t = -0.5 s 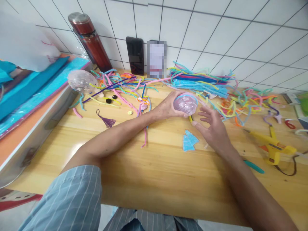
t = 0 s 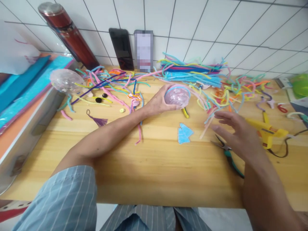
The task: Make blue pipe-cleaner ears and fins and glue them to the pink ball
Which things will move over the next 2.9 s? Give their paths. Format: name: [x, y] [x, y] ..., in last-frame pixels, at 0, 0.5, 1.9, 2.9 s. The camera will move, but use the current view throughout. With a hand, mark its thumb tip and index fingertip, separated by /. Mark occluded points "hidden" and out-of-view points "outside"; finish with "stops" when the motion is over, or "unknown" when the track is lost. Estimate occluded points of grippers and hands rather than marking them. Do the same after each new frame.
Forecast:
blue pipe-cleaner triangle piece: [187, 132] [187, 132] [200, 109] [197, 103]
left hand: [181, 111]/[178, 86] [178, 110]/[176, 81] [203, 114]/[184, 118] [199, 107]/[185, 107]
right hand: [211, 125]/[212, 115] [200, 131]/[198, 128] [197, 113]/[200, 118] [194, 101]/[198, 106]

